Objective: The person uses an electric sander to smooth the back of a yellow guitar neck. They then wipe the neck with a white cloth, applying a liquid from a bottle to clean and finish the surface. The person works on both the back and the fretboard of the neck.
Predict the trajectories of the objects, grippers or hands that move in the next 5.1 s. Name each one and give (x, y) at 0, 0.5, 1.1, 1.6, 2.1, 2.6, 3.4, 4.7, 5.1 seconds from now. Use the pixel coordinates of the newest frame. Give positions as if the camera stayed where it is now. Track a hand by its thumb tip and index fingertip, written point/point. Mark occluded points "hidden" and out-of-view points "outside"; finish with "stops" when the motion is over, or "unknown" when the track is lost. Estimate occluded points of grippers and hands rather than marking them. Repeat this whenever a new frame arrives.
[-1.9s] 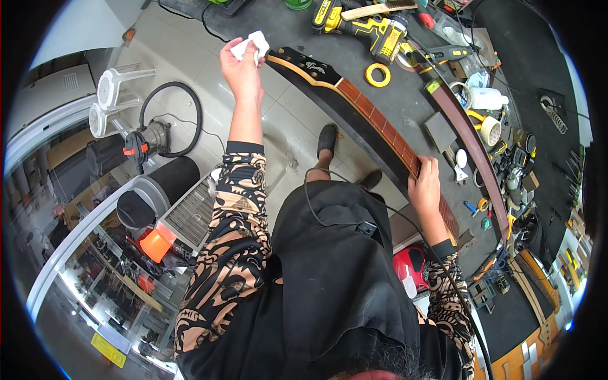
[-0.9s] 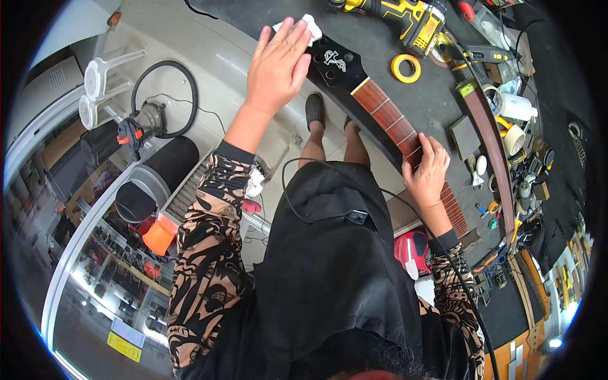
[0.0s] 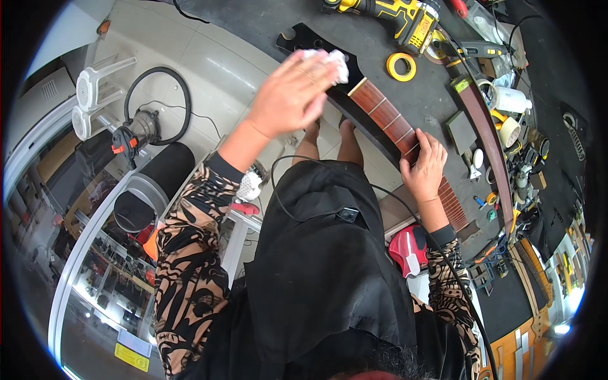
small crumpled white tissue: (333, 65) (324, 58) (285, 31) (326, 35) (314, 31) (357, 69) (353, 71) (337, 63) (289, 42)
left hand: (324, 92)/(341, 72) (322, 97)/(333, 71) (297, 60)/(293, 33) (334, 60)/(332, 33) (326, 64)/(330, 40) (339, 94)/(361, 72) (343, 97)/(364, 76) (338, 106)/(347, 73) (317, 79)/(311, 45)

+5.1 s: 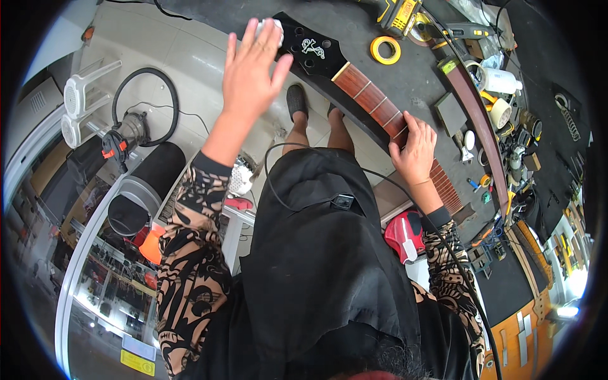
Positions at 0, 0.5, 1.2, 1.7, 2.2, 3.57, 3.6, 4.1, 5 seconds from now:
yellow guitar neck with brown fretboard and black headstock: (386, 114) (386, 113) (386, 111) (402, 132) stops
small crumpled white tissue: (272, 31) (332, 52) (317, 48) (260, 67) hidden hidden hidden hidden hidden
left hand: (301, 67)/(294, 33) (330, 82)/(341, 51) (312, 72)/(326, 46) (263, 80)/(271, 59) (118, 216)/(90, 165) (104, 223)/(109, 219) (103, 225)/(107, 222) (89, 139)/(82, 126) (145, 151)/(188, 114)
right hand: (397, 141)/(407, 111) (397, 142)/(407, 111) (398, 141)/(408, 110) (394, 138)/(411, 109) (115, 208)/(108, 157) (67, 125)/(73, 105) (63, 117)/(66, 96) unknown

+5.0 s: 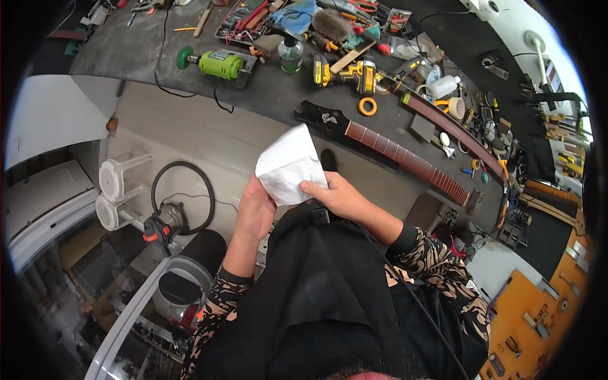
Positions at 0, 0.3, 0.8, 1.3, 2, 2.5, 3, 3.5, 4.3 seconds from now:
yellow guitar neck with brown fretboard and black headstock: (395, 152) (395, 152) (395, 152) (395, 152) (380, 146) (380, 145) (380, 145) (380, 144) (385, 146)
folded white tissue: (290, 166) (337, 152) (367, 162) (350, 166) (336, 124) (316, 117) (334, 121) (319, 123) (292, 109)
left hand: (253, 180)/(273, 162) (301, 161)/(300, 150) (334, 168)/(305, 149) (341, 191)/(331, 164) (340, 138)/(343, 118) (319, 136)/(325, 117) (343, 133)/(348, 115) (326, 136)/(331, 117) (284, 115)/(284, 104)
right hand: (300, 184)/(295, 186) (322, 180)/(317, 180) (349, 164)/(347, 148) (354, 170)/(351, 165) (371, 155)/(376, 128) (371, 153)/(375, 128) (371, 153)/(375, 127) (372, 153)/(377, 128) (379, 155)/(379, 148)

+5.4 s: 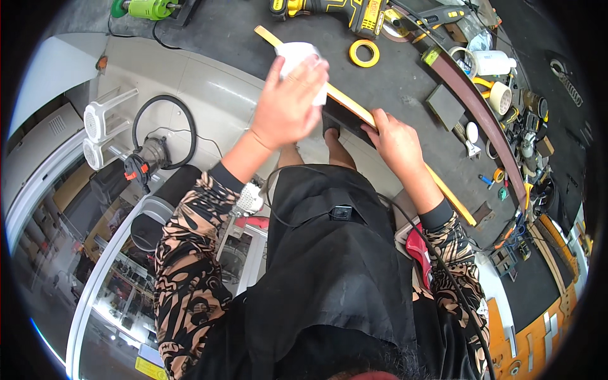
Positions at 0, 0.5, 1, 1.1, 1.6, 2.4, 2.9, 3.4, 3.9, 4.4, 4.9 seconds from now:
yellow guitar neck with brown fretboard and black headstock: (371, 119) (369, 122) (372, 118) (366, 111) (377, 124) (427, 164) (421, 172) (416, 172) (424, 167) (429, 168) (440, 176)
folded white tissue: (300, 66) (318, 79) (330, 92) (321, 81) (400, 135) (460, 190) (402, 141) (387, 133) (399, 132) stops
left hand: (314, 102)/(328, 74) (337, 118)/(348, 90) (325, 94)/(337, 88) (318, 85)/(329, 80) (412, 175)/(423, 154) (448, 213)/(472, 209) (402, 168)/(424, 161) (385, 156)/(410, 148) (397, 150)/(424, 146) (433, 184)/(448, 176) (446, 202)/(462, 198)
right hand: (365, 128)/(378, 119) (362, 129)/(374, 120) (445, 198)/(453, 189) (456, 210)/(464, 202) (451, 207)/(460, 202) (456, 199)/(460, 193) (447, 207)/(456, 201) (448, 211)/(459, 204) (463, 204)/(453, 200) (465, 201)/(458, 193) (467, 202)/(463, 200)

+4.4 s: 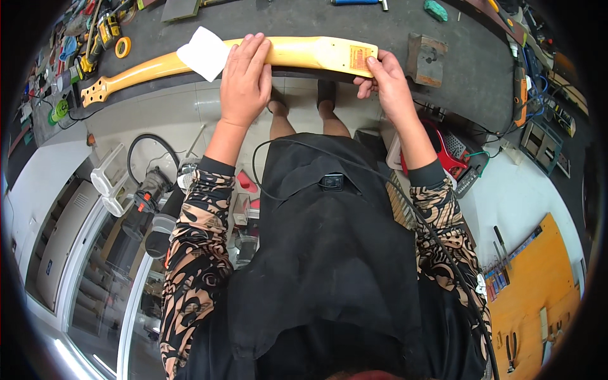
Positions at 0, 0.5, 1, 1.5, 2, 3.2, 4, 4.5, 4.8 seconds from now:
yellow guitar neck with brown fretboard and black headstock: (231, 55) (254, 49) (266, 52) (281, 51) (241, 59) (168, 56) (166, 56) (165, 63) (168, 71)
folded white tissue: (204, 53) (204, 53) (204, 53) (204, 53) (181, 56) (127, 76) (115, 87) (108, 108) (108, 110)
left hand: (269, 65)/(272, 40) (324, 72)/(340, 50) (329, 73)/(348, 53) (333, 82)/(364, 74) (208, 64)/(204, 42) (123, 84)/(115, 72) (111, 90)/(103, 84) (97, 115)/(101, 105) (95, 122)/(98, 112)
right hand: (370, 55)/(365, 54) (369, 53)/(380, 59) (380, 58)/(390, 67) (399, 71)/(393, 64) (366, 76)/(369, 73) (403, 45)/(419, 25) (438, 46)/(449, 37) (432, 62)/(446, 51) (415, 73)/(422, 59)

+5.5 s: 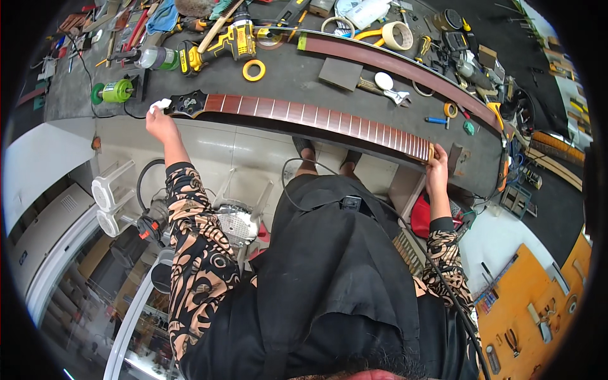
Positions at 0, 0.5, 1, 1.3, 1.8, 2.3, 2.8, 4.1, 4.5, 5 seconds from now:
yellow guitar neck with brown fretboard and black headstock: (309, 115) (309, 115) (308, 113) (315, 113) (313, 104) (313, 108) (331, 119) (369, 132) stops
folded white tissue: (161, 105) (206, 132) (196, 107) (320, 119) (308, 117) (216, 104) (418, 143) (423, 192) (423, 162) (419, 161)
left hand: (154, 106)/(157, 104) (191, 130)/(194, 125) (197, 110)/(192, 100) (313, 133)/(313, 113) (311, 135)/(313, 117) (230, 115)/(221, 97) (411, 166)/(418, 148) (413, 182)/(413, 178) (392, 162)/(401, 149) (379, 148)/(392, 125)
right hand: (432, 157)/(437, 142) (429, 148)/(433, 146) (433, 148)/(436, 145) (435, 149)/(439, 146) (441, 145)/(443, 142) (439, 146)/(442, 143) (431, 146)/(432, 144) (422, 185)/(427, 172) (420, 155)/(426, 156) (414, 156)/(422, 160)

